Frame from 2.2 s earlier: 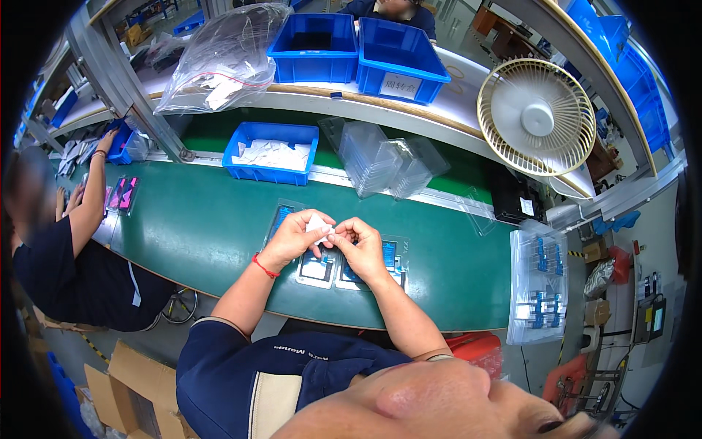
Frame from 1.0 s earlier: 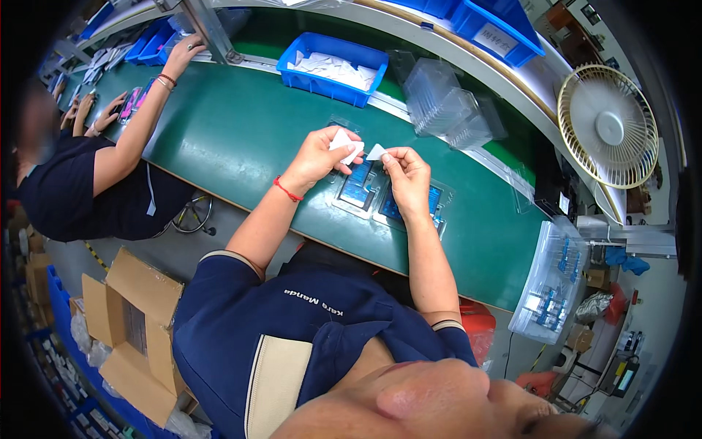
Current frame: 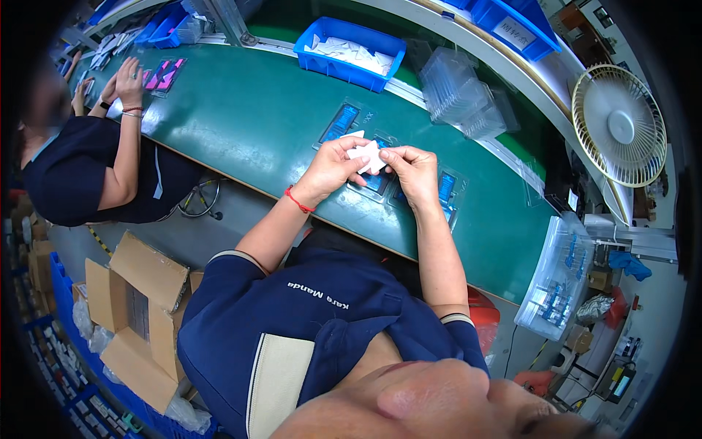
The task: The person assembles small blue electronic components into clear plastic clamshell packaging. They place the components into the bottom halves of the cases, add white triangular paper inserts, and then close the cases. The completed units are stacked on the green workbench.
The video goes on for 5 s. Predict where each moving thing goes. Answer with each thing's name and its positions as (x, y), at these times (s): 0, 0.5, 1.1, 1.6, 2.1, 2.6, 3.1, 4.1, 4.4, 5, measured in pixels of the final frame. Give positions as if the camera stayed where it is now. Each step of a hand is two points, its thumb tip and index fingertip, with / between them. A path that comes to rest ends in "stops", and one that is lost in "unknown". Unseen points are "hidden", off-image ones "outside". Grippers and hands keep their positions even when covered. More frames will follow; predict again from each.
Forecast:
clear case with blue component: (341, 125) (341, 125) (341, 125) (341, 125) (341, 125) (323, 118) (201, 79) (194, 83) stops
clear case with blue component: (375, 176) (375, 176) (375, 176) (375, 176) (375, 176) (350, 155) (217, 92) stops
clear case with blue component: (401, 192) (401, 192) (401, 192) (401, 192) (401, 192) (391, 167) (246, 95) (238, 98) stops
clear case with blue component: (446, 198) (446, 198) (446, 198) (446, 198) (446, 198) (419, 179) (274, 106) (268, 106) stops
bunch of white paper triangles: (365, 157) (353, 148) (381, 162) (401, 181) hidden hidden hidden hidden hidden hidden
white paper triangle: (355, 135) (355, 135) (355, 135) (355, 135) (355, 135) (324, 129) (199, 88) (190, 90) stops
white paper triangle: (376, 160) (371, 168) hidden hidden (370, 167) (350, 161) (213, 101) stops
white paper triangle: hidden hidden (408, 176) (408, 178) (407, 179) (383, 170) (240, 102) stops
white paper triangle: hidden hidden hidden (409, 181) (441, 199) (416, 187) (268, 110) (263, 109) stops
large clear plastic tray: (557, 277) (557, 277) (557, 277) (557, 277) (557, 277) (557, 277) (557, 277) (564, 275) (523, 365) (469, 346)
left hand: (369, 158)/(373, 143) (359, 151)/(361, 139) (389, 167)/(392, 154) (407, 179)/(416, 172) (347, 44)/(349, 29) (342, 155)/(318, 127) (207, 96)/(196, 84) (422, 240)/(436, 235) stops
right hand: (382, 152)/(381, 152) (374, 171)/(380, 159) (404, 190)/(413, 182) (416, 181)/(417, 184) (445, 206)/(463, 196) (385, 214)/(398, 172) (268, 143)/(281, 100) (563, 299)/(579, 292) (513, 346)/(523, 353) (466, 320)/(475, 328)

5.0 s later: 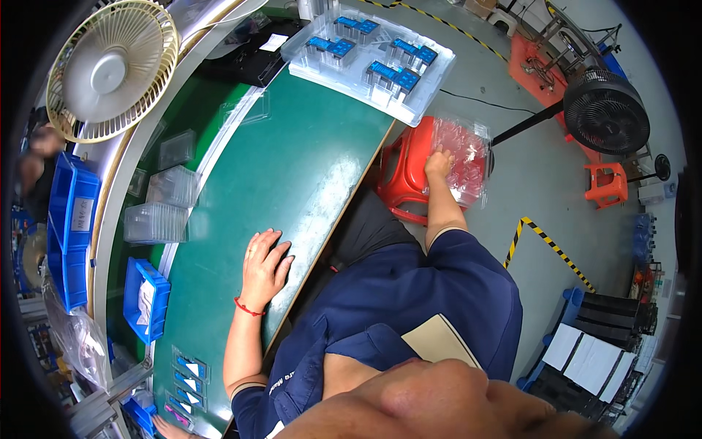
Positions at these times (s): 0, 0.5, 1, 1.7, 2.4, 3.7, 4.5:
large clear plastic tray: (458, 159) (458, 159) (430, 180) stops
clear plastic case half: hidden hidden hidden hidden (233, 153) (228, 238) (217, 284)
clear plastic case half: hidden hidden hidden hidden (238, 148) (233, 230) (226, 230)
clear plastic case half: hidden hidden hidden hidden (207, 181) (199, 267) (220, 235)
clear plastic case half: (248, 108) (248, 108) (239, 113) (247, 155) stops
left hand: (291, 258)/(287, 246) (295, 257)/(290, 244) (299, 237)/(295, 224) (297, 235)/(294, 222) (240, 214)/(232, 200) (235, 239)/(239, 240) (195, 282)/(193, 278)
right hand: (430, 156)/(441, 146) (434, 166)/(438, 163) (247, 119)/(240, 97) (206, 150)/(183, 135) (257, 129)/(241, 151) (249, 245)/(226, 199) (230, 250)/(212, 221)

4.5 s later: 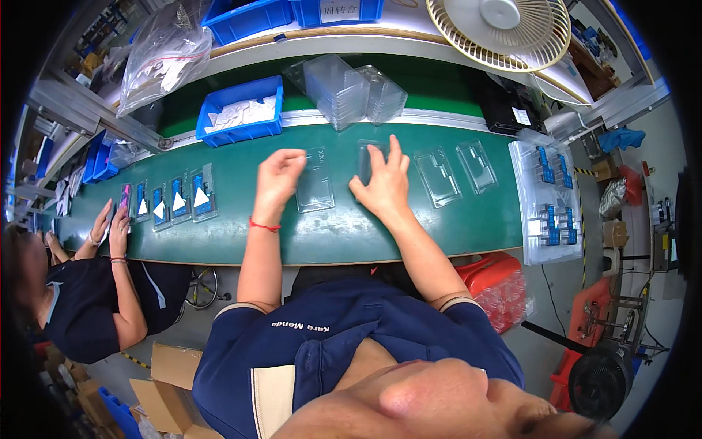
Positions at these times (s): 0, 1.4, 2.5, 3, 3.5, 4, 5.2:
clear plastic case half: (373, 165) (367, 182) stops
clear plastic case half: (477, 167) (447, 182) stops
blue L-shaped component: (569, 226) (569, 226) (568, 225) (554, 218) (552, 215) (564, 205) (541, 151)
blue L-shaped component: (551, 226) (551, 226) (551, 226) (551, 226) (551, 220) (564, 207) (542, 152)
blue L-shaped component: (564, 171) (564, 171) (564, 171) (564, 171) (564, 171) (564, 171) (540, 153)
left hand: (304, 159)/(304, 153) (362, 210)/(355, 166) (350, 180)/(349, 170) (352, 182)/(351, 176) (351, 182)/(350, 178) (351, 181)/(349, 178) (342, 172)/(341, 171)
right hand: (355, 177)/(372, 147) (432, 176)/(457, 164) (566, 204)/(576, 217) (546, 205)/(554, 213) (541, 208)/(554, 219) (549, 200)/(562, 211) (529, 149)/(548, 157)

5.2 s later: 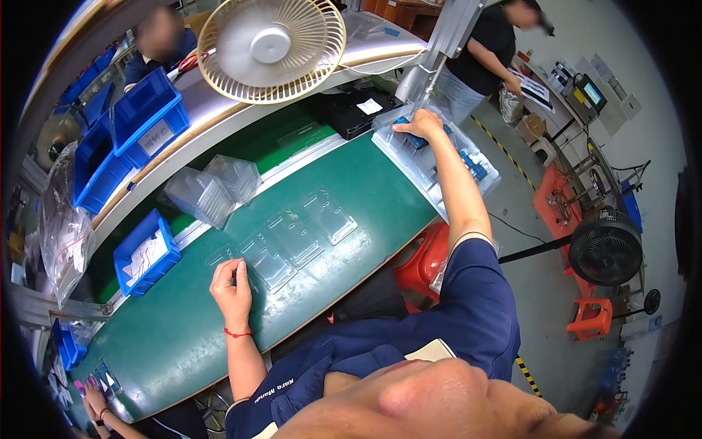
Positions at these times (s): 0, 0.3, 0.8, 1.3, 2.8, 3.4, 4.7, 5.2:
blue L-shaped component: (406, 124) (411, 117) (276, 269) (247, 260) (227, 283) stops
blue L-shaped component: (406, 125) (411, 118) (270, 277) (232, 333) (251, 267) stops
blue L-shaped component: (407, 126) (412, 119) (274, 273) (240, 327) (274, 275) (298, 231) (303, 257) (307, 236)
blue L-shaped component: (411, 133) (412, 122) (269, 278) (237, 331) (272, 281) (257, 289) (262, 271) (262, 272)
left hand: (241, 263)/(241, 262) (249, 261)/(249, 259) (291, 276)/(287, 255) (257, 329)/(242, 300) (292, 280)/(273, 257) (274, 288)/(257, 268) (280, 272)/(268, 256) (279, 273)/(268, 257)
right hand: (395, 130)/(418, 123) (402, 122)/(420, 113) (266, 258)/(266, 257) (236, 245)/(234, 233) (275, 273)/(265, 255) (288, 220)/(284, 211) (294, 259)/(298, 230) (297, 229)/(293, 211)

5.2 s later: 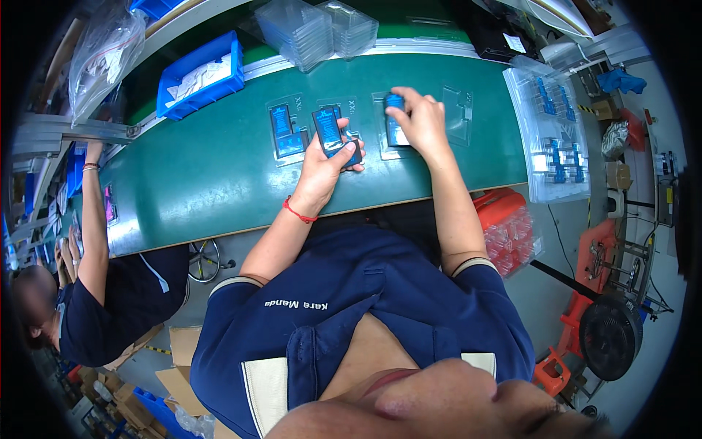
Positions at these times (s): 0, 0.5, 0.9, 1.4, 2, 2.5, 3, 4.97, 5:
clear plastic case half: (337, 119) (337, 119) (334, 126) (293, 150) stops
clear plastic case half: (397, 126) (387, 122) (383, 131) (335, 142) stops
blue L-shaped component: (333, 114) (333, 114) (329, 122) (291, 151) stops
blue L-shaped component: (396, 121) (382, 119) (380, 130) (331, 142) stops
blue L-shaped component: (332, 134) (418, 115) (432, 111) (375, 113) (376, 115) stops
bunch of white paper triangles: hidden hidden hidden hidden (199, 76) (238, 106) (226, 152) (275, 112) (255, 96)
left hand: (352, 144)/(345, 122) (395, 148)/(374, 101) (389, 153)/(374, 112) (233, 80)/(221, 74) (191, 65)/(192, 63) (231, 101)/(230, 93) (224, 151)/(223, 144) (274, 115)/(271, 92) (253, 104)/(251, 82)
right hand: (391, 109)/(396, 89) (416, 106)/(428, 91) (429, 109)/(436, 94) (373, 113)/(377, 95) (375, 114)/(376, 98) (279, 113)/(283, 98) (249, 134)/(251, 130) (369, 123)/(370, 114) (380, 120)/(382, 111)

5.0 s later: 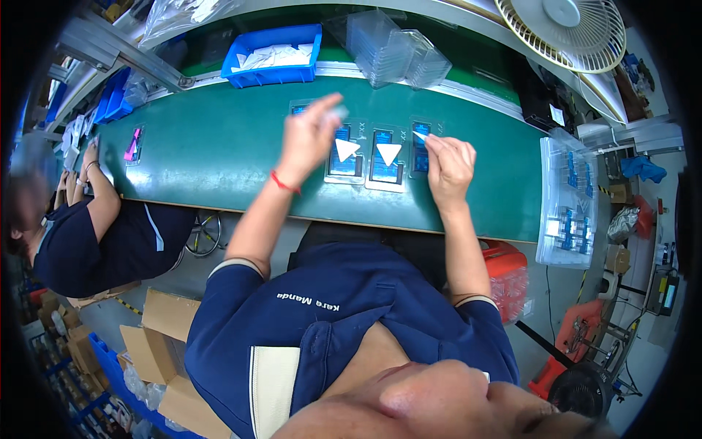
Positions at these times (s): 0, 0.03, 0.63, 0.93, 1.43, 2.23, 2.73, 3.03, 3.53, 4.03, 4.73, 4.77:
large clear plastic tray: (568, 202) (568, 202) (568, 202) (568, 202) (568, 202) (578, 214) (559, 305) (504, 304) (539, 285) stops
clear plastic case half: (301, 114) (301, 114) (275, 129) (181, 138) (152, 148) stops
clear plastic case half: (346, 153) (346, 153) (313, 145) (204, 144) (171, 146) stops
clear plastic case half: (386, 159) (386, 159) (348, 150) (230, 142) (183, 149) (193, 139) stops
clear plastic case half: (424, 149) (424, 149) (388, 139) (257, 126) (209, 130) (219, 125) stops
blue L-shaped component: (299, 112) (299, 112) (272, 124) (179, 135) (152, 145) stops
blue L-shaped component: (343, 151) (343, 151) (311, 143) (204, 143) (171, 144) stops
blue L-shaped component: (384, 157) (384, 157) (346, 150) (229, 142) (179, 154) (193, 137) stops
blue L-shaped component: (422, 148) (422, 148) (385, 134) (254, 123) (209, 130) (218, 125) stops
bunch of white paper triangles: (338, 113) (325, 92) hidden hidden hidden hidden hidden hidden hidden hidden hidden hidden
white paper triangle: hidden hidden (283, 137) hidden hidden (154, 154) stops
white paper triangle: (346, 149) (346, 149) (318, 146) (205, 145) (191, 144) (170, 143) stops
white paper triangle: (388, 153) (388, 153) (350, 147) (227, 137) (213, 136) (190, 135) stops
white paper triangle: (421, 136) (425, 139) (389, 138) (320, 128) (214, 124) stops
left hand: (336, 116)/(341, 94) (320, 98)/(325, 78) (329, 153)/(309, 121) (213, 142)/(199, 124) (225, 123)/(214, 102) (369, 155)/(377, 143) (364, 151)/(372, 141) (364, 149)/(372, 140) (378, 158)/(384, 147) (420, 182)/(433, 168) (418, 159)/(423, 148) (421, 154)/(425, 144)
right hand: (419, 152)/(423, 144) (428, 152)/(434, 144) (359, 189)/(358, 148) (240, 173)/(230, 134) (524, 172)/(537, 165) (563, 205)/(572, 197) (548, 279)/(555, 285) (497, 276)/(501, 279) (561, 269)/(570, 274) (455, 36)/(465, 21) (472, 114)/(480, 93) (467, 123)/(477, 101)

